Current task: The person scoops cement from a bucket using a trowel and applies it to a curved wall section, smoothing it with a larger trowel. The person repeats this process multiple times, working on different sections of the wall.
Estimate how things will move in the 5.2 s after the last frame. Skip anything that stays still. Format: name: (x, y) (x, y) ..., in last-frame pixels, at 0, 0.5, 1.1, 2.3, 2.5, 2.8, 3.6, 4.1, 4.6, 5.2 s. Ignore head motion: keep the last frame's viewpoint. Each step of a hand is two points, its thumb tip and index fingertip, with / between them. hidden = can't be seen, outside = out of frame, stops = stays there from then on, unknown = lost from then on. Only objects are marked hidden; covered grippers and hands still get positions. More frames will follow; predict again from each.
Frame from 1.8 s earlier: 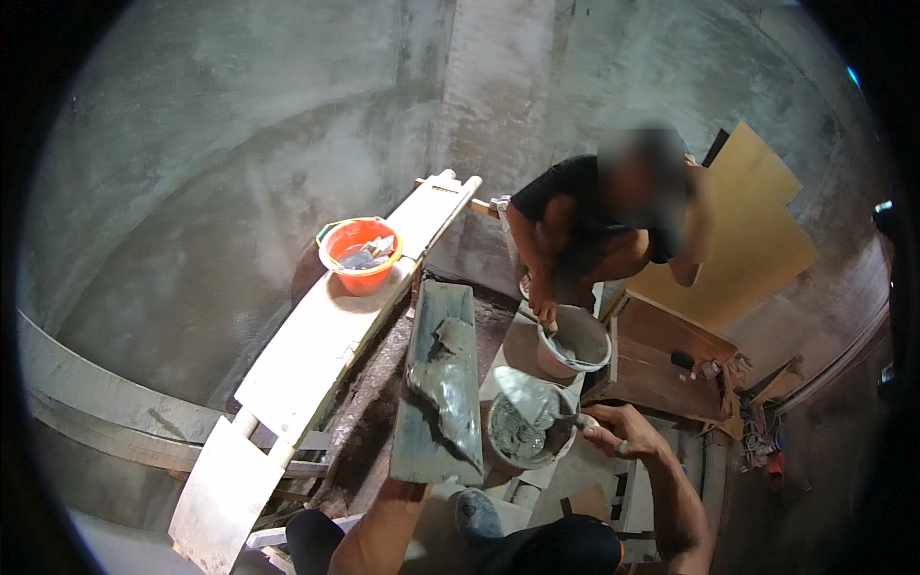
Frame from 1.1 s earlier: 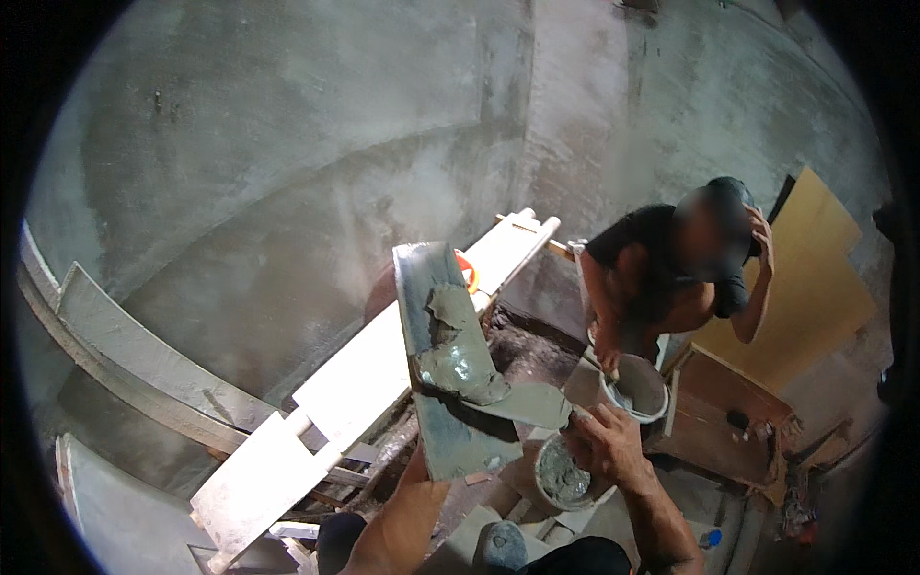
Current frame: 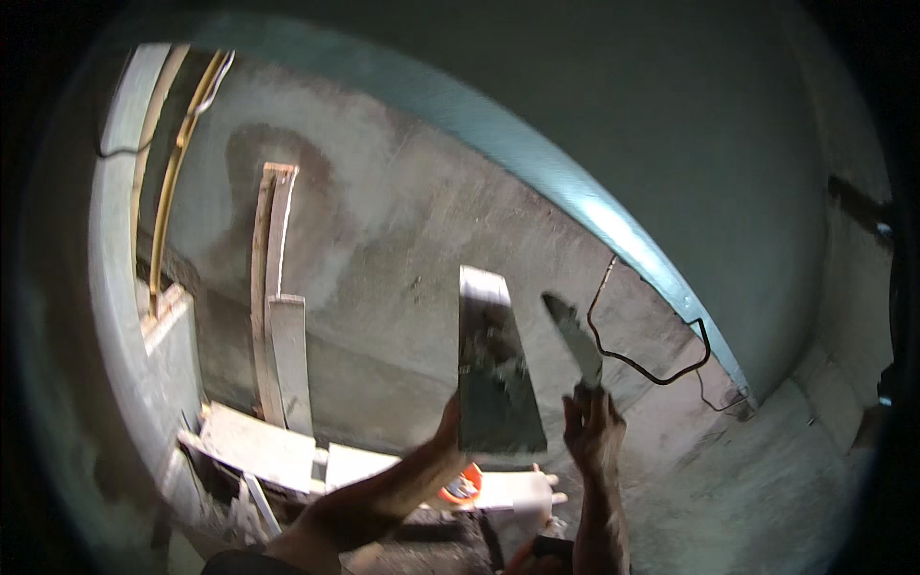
large rectangular plastering trowel: (494, 362) (508, 286) (527, 274) (163, 365) (159, 354) (159, 346) (163, 351) (129, 343) (216, 341) (330, 330)
small pointed trowel: (578, 342) (585, 235) (605, 251) (520, 196) (497, 182) (525, 197) (529, 202) (481, 159) (335, 254) (397, 385)
left hand: (473, 379)/(495, 375) (473, 278)/(504, 287) (490, 270)/(521, 286) (154, 375)/(180, 373) (145, 363)/(173, 361) (142, 354)/(176, 353) (141, 353)/(179, 358) (120, 349)/(154, 352) (198, 330)/(236, 332) (309, 329)/(347, 332)
right hand: (568, 402)/(584, 396) (589, 311)/(605, 288) (609, 335)/(627, 309) (488, 214)/(460, 192) (465, 202)/(445, 183) (487, 215)/(466, 195) (504, 232)/(469, 200) (436, 158)/(411, 143) (329, 314)/(326, 308) (419, 430)/(431, 411)

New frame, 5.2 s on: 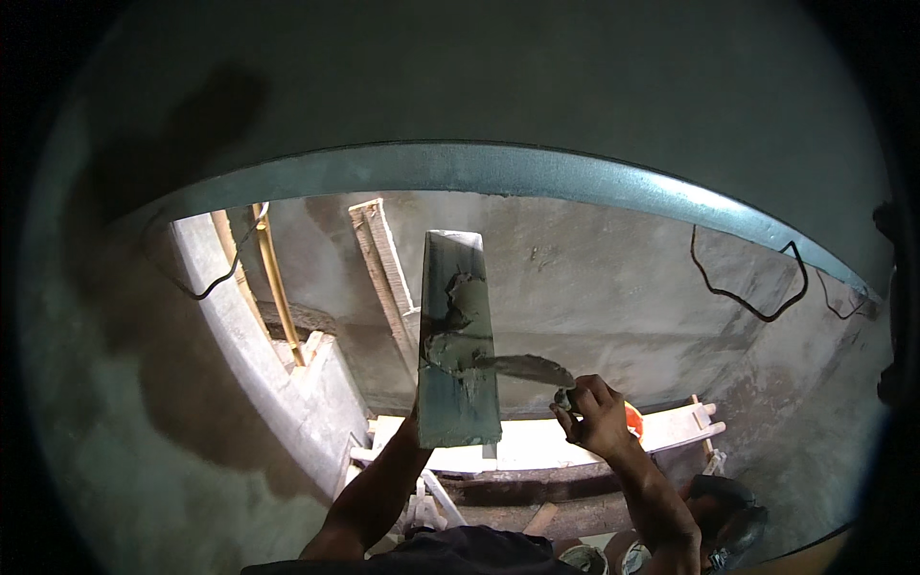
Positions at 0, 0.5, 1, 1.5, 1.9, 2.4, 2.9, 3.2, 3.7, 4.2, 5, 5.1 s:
large rectangular plastering trowel: (457, 342) (497, 346) (552, 358) (580, 288) (564, 258) (555, 240) (587, 258) (569, 277) (546, 296) (560, 305) (588, 329) (587, 328)
small pointed trowel: (529, 371) (552, 357) (596, 273) (632, 182) (602, 147) (619, 162) (690, 200) (636, 155) (550, 141) (693, 165) (689, 176) (712, 190)
left hand: (438, 349)/(473, 339) (473, 361)/(500, 353) (524, 365)/(545, 363) (552, 295)/(587, 302) (534, 264)/(570, 271) (514, 255)/(565, 256) (548, 273)/(597, 286) (537, 291)/(578, 297) (515, 309)/(551, 312) (522, 319)/(564, 321) (549, 335)/(590, 343) (549, 335)/(590, 342)
right hand: (556, 406)/(563, 388) (578, 374)/(580, 359) (603, 303)/(612, 295) (644, 249)/(656, 241) (624, 218)/(634, 205) (655, 257)/(662, 223) (702, 296)/(719, 271) (662, 227)/(673, 201) (587, 233)/(593, 194) (697, 299)/(707, 253) (702, 272)/(711, 238) (720, 290)/(730, 253)

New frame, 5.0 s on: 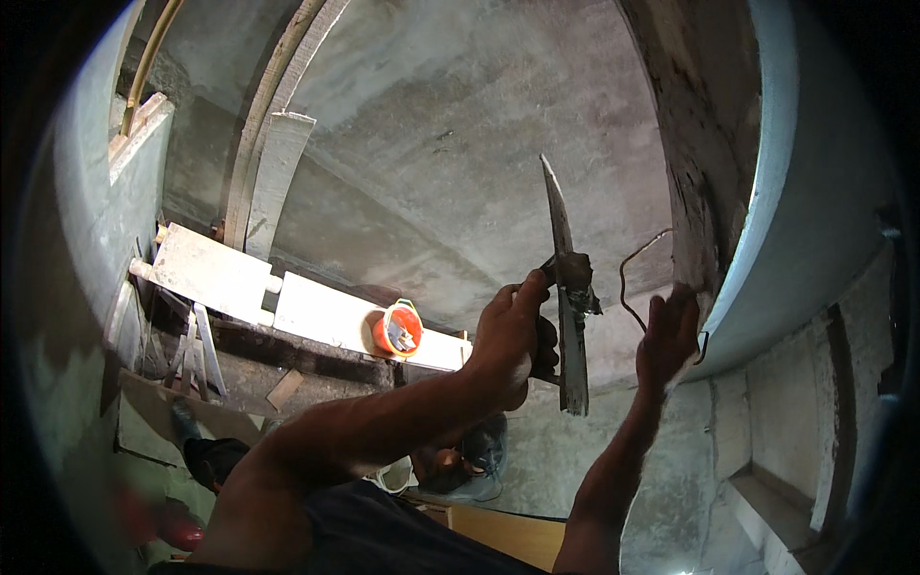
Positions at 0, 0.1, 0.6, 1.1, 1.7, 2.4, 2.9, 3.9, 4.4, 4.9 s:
large rectangular plastering trowel: (569, 285) (575, 286) (522, 312) (481, 298) (502, 237) (547, 282) (609, 270) (551, 268) (534, 276) (530, 277)
small pointed trowel: (701, 247) (707, 270) (588, 287) (514, 308) (518, 342) (645, 254) (691, 253) (707, 258) (677, 222) (725, 318)
left hand: (535, 268)/(550, 292) (541, 270)/(557, 294) (499, 299)/(521, 317) (450, 288)/(487, 300) (473, 236)/(498, 242) (520, 270)/(527, 289) (582, 257)/(590, 281) (521, 256)/(534, 275) (507, 272)/(520, 290) (502, 267)/(513, 285)
right hand: (656, 302)/(676, 288) (660, 323)/(682, 308) (596, 365)/(580, 353) (546, 377)/(505, 375) (513, 376)/(525, 366) (599, 310)/(614, 303) (666, 318)/(683, 310) (659, 309)/(677, 305) (650, 271)/(663, 272) (669, 348)/(680, 343)

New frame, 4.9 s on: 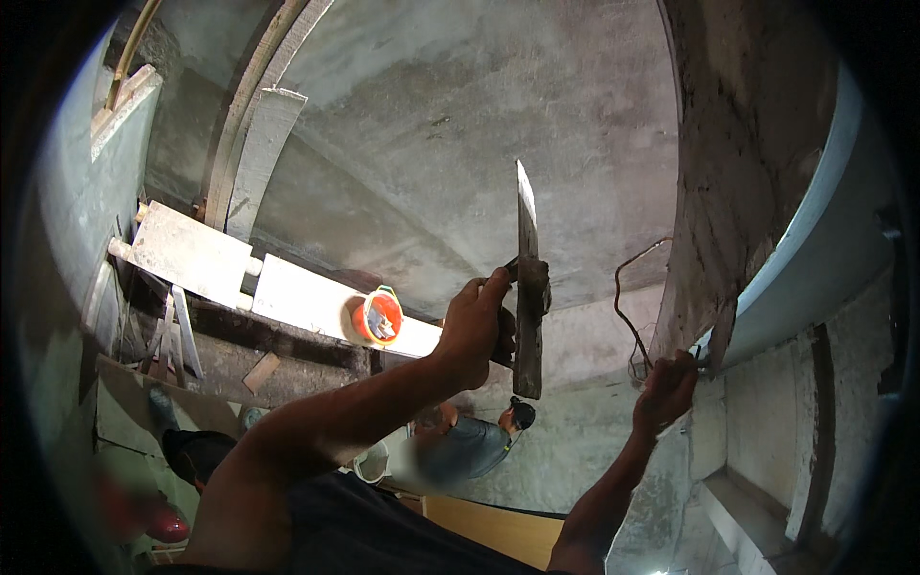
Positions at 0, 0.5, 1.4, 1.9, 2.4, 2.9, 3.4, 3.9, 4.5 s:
large rectangular plastering trowel: (529, 280) (515, 273) (502, 265) (483, 261) (449, 196) (488, 254) (466, 152) (506, 164) (606, 221)
small pointed trowel: (720, 333) (688, 245) (761, 266) (724, 259) (438, 318) (580, 143) (662, 106) (701, 75) (735, 273)
left hand: (501, 269)/(510, 287) (485, 268)/(501, 283) (469, 256)/(490, 273) (448, 247)/(471, 261) (423, 197)/(441, 193) (440, 245)/(436, 257) (420, 136)/(433, 162) (462, 137)/(483, 169) (555, 190)/(574, 222)
right hand: (662, 359)/(673, 354) (651, 291)/(667, 290) (676, 324)/(693, 302) (662, 304)/(675, 288) (448, 359)/(455, 340) (494, 194)/(513, 175) (607, 157)/(624, 155) (649, 153)/(664, 143) (653, 293)/(656, 278)

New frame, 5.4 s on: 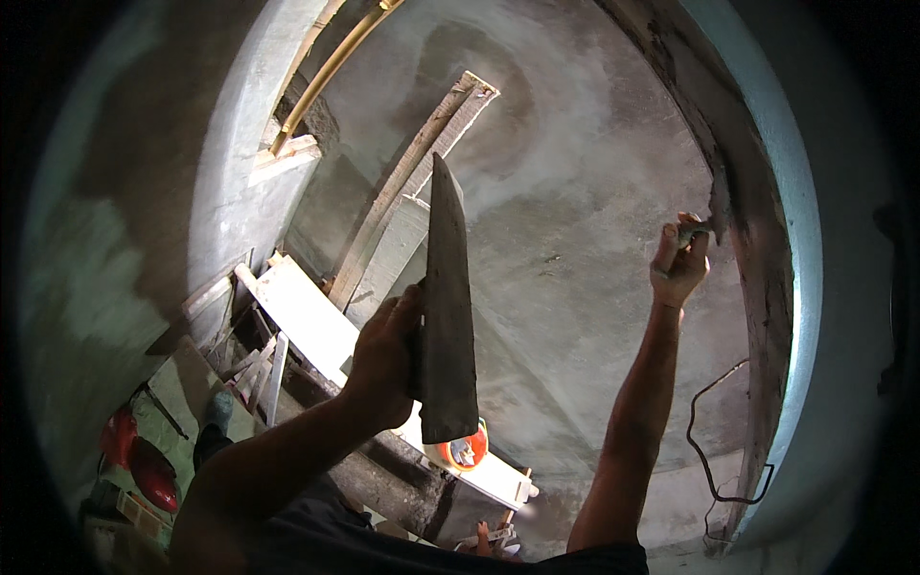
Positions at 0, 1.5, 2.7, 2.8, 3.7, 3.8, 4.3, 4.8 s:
large rectangular plastering trowel: (448, 305) (505, 329) (469, 327) (470, 325) (459, 336) (443, 326) (382, 279) (393, 277)
small pointed trowel: (717, 204) (680, 206) (708, 176) (720, 209) (742, 285) (728, 240) (673, 100) (690, 162)
left hand: (408, 286)/(435, 299) (478, 312)/(495, 327) (436, 316)/(464, 322) (438, 313)/(465, 321) (427, 329)/(452, 333) (407, 321)/(433, 324) (338, 286)/(366, 284) (354, 274)/(382, 279)
right hand: (666, 226)/(679, 216) (651, 232)/(665, 232) (670, 191)/(676, 195) (683, 220)/(688, 223) (699, 253)/(694, 261) (690, 224)/(682, 236) (627, 106)/(627, 121) (660, 169)/(659, 188)

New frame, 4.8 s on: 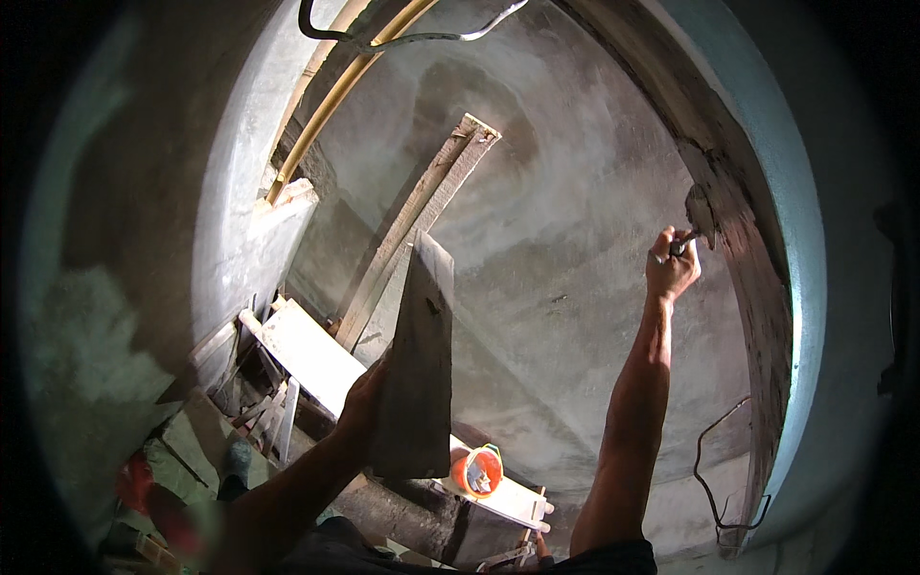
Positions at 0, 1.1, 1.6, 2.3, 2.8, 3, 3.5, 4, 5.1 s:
large rectangular plastering trowel: (418, 359) (492, 441) (461, 476) (370, 503) (359, 507) (360, 507) (383, 523) (452, 526) (511, 420)
small pointed trowel: (699, 216) (491, 453) outside (373, 566) (356, 556) (356, 556) (385, 571) (468, 544) (517, 442)
left hand: (381, 362)/(406, 358) (471, 434)/(492, 444) (467, 467)/(474, 476) (368, 497)/(369, 507) (357, 500)/(357, 510) (358, 501)/(358, 512) (381, 514)/(381, 526) (431, 527)/(434, 538) (485, 436)/(507, 437)
right hand: (670, 225)/(668, 243) (480, 475)/(501, 468) outside outside (358, 561)/(351, 563) (359, 562)/(349, 562) outside (434, 561)/(444, 568) (528, 469)/(542, 458)

